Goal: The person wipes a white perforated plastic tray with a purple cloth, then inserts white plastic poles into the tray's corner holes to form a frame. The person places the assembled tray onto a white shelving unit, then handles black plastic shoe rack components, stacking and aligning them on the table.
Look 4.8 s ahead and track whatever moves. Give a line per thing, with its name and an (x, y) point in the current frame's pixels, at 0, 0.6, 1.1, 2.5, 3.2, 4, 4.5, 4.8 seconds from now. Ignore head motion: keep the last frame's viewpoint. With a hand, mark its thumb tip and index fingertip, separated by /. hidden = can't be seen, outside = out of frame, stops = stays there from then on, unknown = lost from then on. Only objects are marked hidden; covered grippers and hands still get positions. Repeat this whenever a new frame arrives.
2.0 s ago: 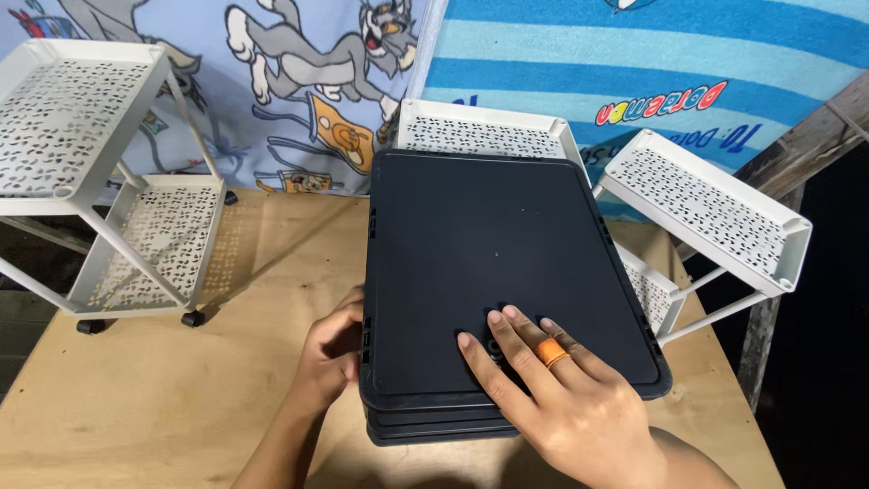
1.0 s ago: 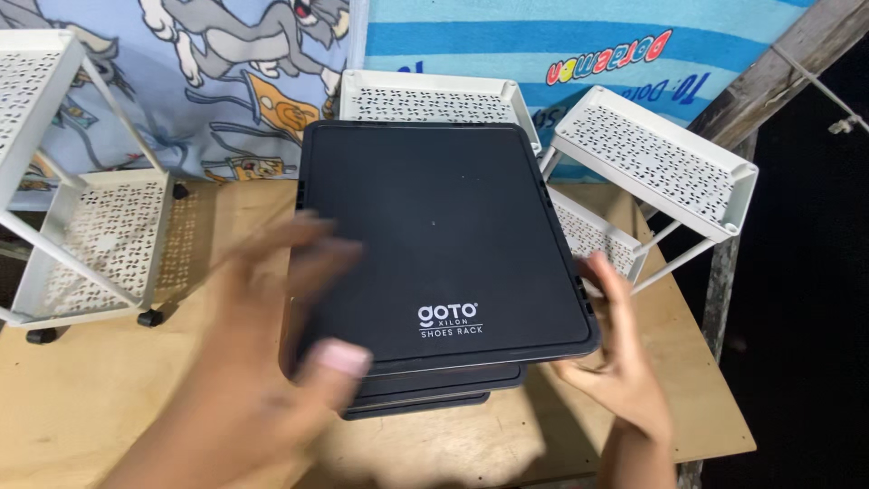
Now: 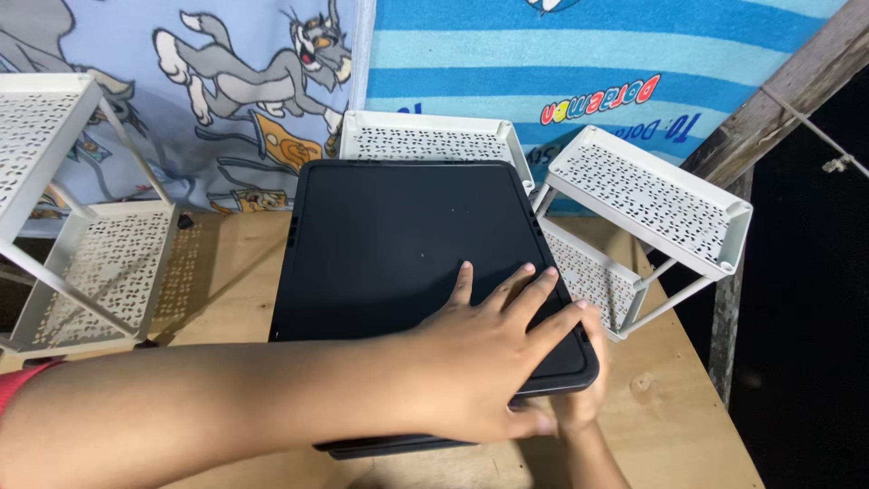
black shelf panel with GOTO logo: (425, 265) (420, 273) (419, 270) (412, 286) (412, 265) (440, 288) stops
left hand: (538, 427)/(573, 301) (456, 172)/(456, 152) (453, 161)/(461, 157) (452, 161)/(442, 168) (275, 161)/(297, 152) (316, 245)/(348, 224) (315, 268)/(335, 233) (313, 283)/(338, 233)
right hand: (564, 367)/(563, 302) (511, 218)/(527, 174) (499, 192)/(513, 163) (517, 198)/(510, 158) (404, 174)/(382, 150) (288, 192)/(324, 189) (287, 181)/(317, 181) (287, 177)/(312, 185)

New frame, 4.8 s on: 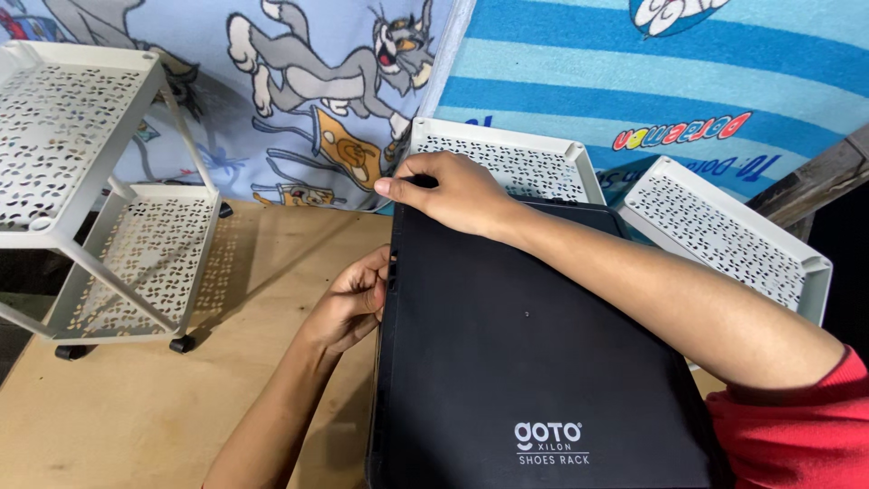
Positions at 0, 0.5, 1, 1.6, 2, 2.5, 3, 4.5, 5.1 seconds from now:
black shelf panel with GOTO logo: (530, 326) (525, 323) (526, 318) (526, 321) (528, 330) (526, 326) (522, 313) (520, 295) (535, 304)
left hand: (387, 301)/(413, 250) (385, 290)/(402, 266) (381, 297)/(394, 257) (388, 312)/(410, 265) (368, 337)/(402, 263) (380, 303)/(405, 263) (379, 292)/(399, 249) (384, 421)/(383, 352) (382, 412)/(399, 352)
right hand: (379, 191)/(394, 198) (361, 277)/(374, 265) (344, 267)/(366, 268) (339, 259)/(369, 271) (371, 241)/(373, 238) (374, 317)/(379, 296) (346, 266)/(395, 256) (410, 487)/(373, 372) (404, 473)/(379, 398)

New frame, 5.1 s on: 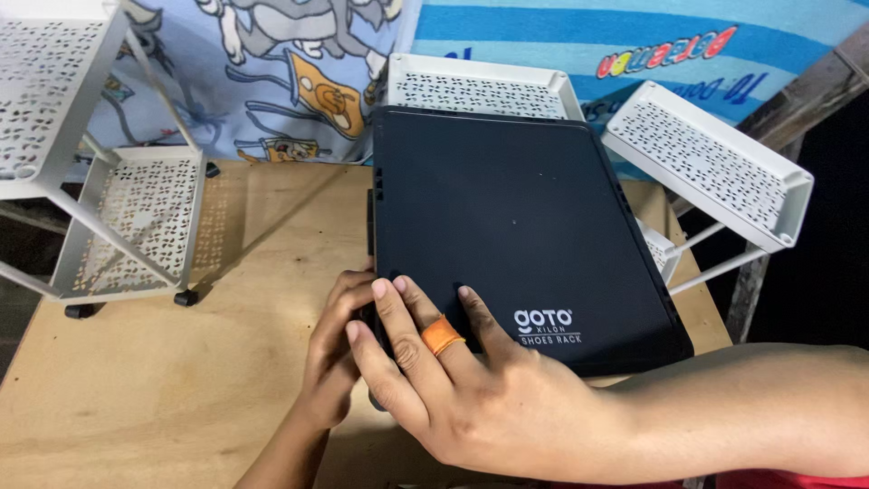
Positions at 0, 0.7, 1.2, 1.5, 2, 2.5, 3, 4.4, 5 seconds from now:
black shelf panel with GOTO logo: (517, 235) (513, 234) (495, 234) (496, 234) (490, 238) (461, 253) (433, 231) (352, 229) (182, 320)
left hand: (371, 342)/(387, 289) (360, 309)/(383, 268) (325, 307)/(351, 269) (318, 295)/(348, 262) (371, 268)/(375, 216) (299, 293)/(303, 250) (292, 297)/(286, 265) (195, 346)/(198, 285) outside
right hand: (393, 383)/(367, 314) (654, 364)/(731, 264) (628, 309)/(636, 298) (631, 314)/(628, 297) (644, 253)/(643, 231) (590, 246)/(590, 204) (576, 236)/(570, 212) (552, 340)/(570, 260) (346, 445)/(355, 333)

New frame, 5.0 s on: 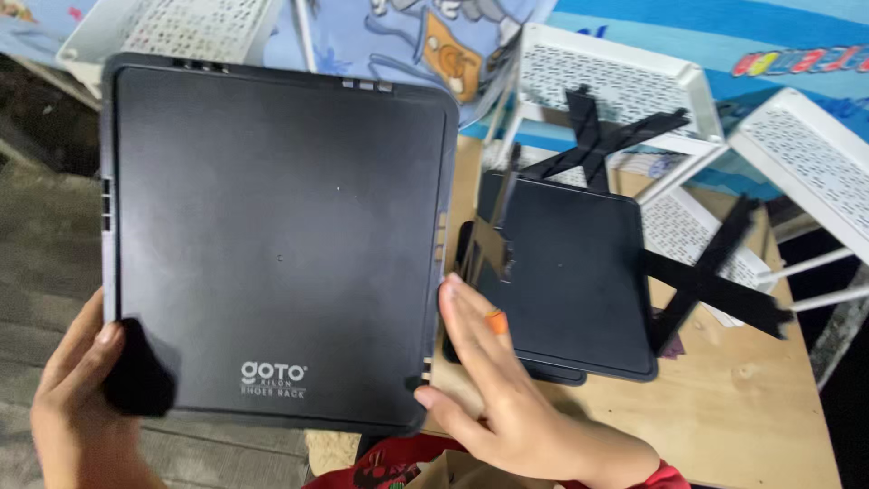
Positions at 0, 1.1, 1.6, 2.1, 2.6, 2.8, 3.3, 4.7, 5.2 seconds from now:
black shelf panel with GOTO logo: (278, 247) (345, 294) (346, 286) (342, 278) (349, 272) stops
black X-shaped brace: (703, 283) (703, 283) (703, 283) (703, 283) (703, 283) (703, 283) (703, 283) (703, 283) (676, 284)
white two-tier wheeled cart: (183, 34) (183, 34) (183, 34) (183, 34) (136, 107) (140, 113) (148, 117) (236, 128) (236, 128)
left hand: (119, 323)/(114, 291) (249, 315)/(247, 289) (255, 310)/(253, 286) (257, 294)/(246, 270) (233, 184)/(214, 171) (231, 201)/(218, 187) (229, 229)/(216, 213) (498, 362)/(518, 360) (597, 384)/(625, 318)
right hand: (423, 395)/(450, 291) (364, 372)/(396, 313) (364, 373)/(363, 328) (363, 362)/(369, 318) (331, 371)/(331, 320) (331, 376)/(328, 324) (345, 382)/(339, 334) (617, 381)/(616, 373) (644, 317)/(665, 292)

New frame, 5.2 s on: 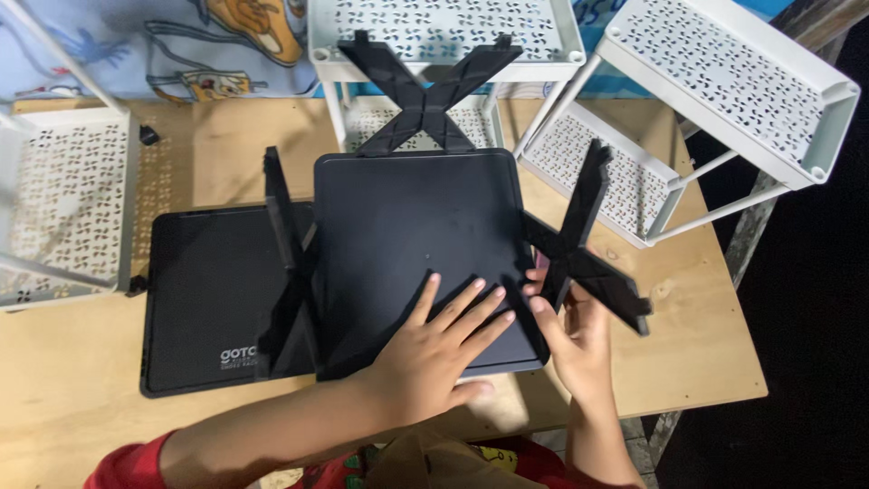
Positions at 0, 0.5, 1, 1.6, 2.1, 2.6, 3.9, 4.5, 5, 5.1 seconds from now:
black X-shaped brace: (566, 254) (564, 242) (573, 247) (656, 262) (593, 308) (631, 328) (582, 298) stops
left hand: (490, 393)/(508, 312) (483, 379)/(509, 312) (488, 380)/(509, 311) (495, 375)/(513, 306) (589, 368)/(576, 297) (606, 336)/(607, 321) (582, 339)/(573, 296) (578, 384)/(608, 352) (343, 387)/(355, 390) (316, 369)/(309, 363)
right hand: (535, 302)/(554, 268) (547, 254)/(550, 217) (557, 254)/(552, 223) (635, 281)/(647, 224) (570, 339)/(627, 285) (628, 352)/(655, 326) (592, 326)/(606, 297) (624, 313)/(621, 281) (433, 353)/(417, 287) (398, 364)/(381, 276)

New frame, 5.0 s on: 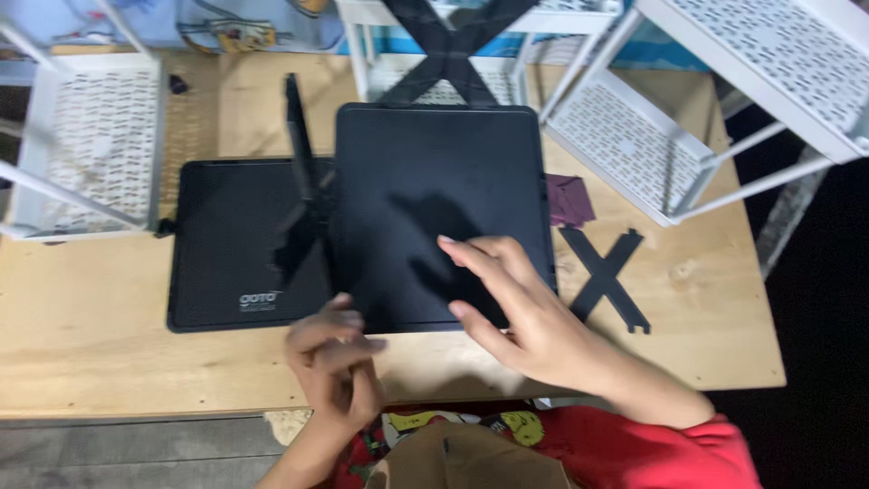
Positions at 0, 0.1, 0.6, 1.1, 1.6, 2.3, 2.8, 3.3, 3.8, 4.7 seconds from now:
black X-shaped brace: (311, 211) (311, 211) (317, 239) (307, 236) (311, 232) (313, 237) (317, 216) (319, 207) (325, 219) (356, 205)
left hand: (363, 340)/(376, 343) (338, 321)/(331, 313) (372, 307)/(317, 233) (370, 297)/(333, 238) (371, 302)/(345, 254) (365, 299)/(329, 234) (360, 314)/(324, 224) (321, 167)/(328, 145) (336, 171)/(339, 149) (325, 166)/(332, 147)
right hand: (458, 311)/(446, 241) (421, 320)/(410, 227) (325, 297)/(329, 180) (304, 275)/(284, 187) (305, 272)/(281, 188) (302, 290)/(303, 214) (297, 251)/(313, 198) (306, 249)/(317, 199) (313, 259)/(320, 205) (323, 214)/(323, 178)

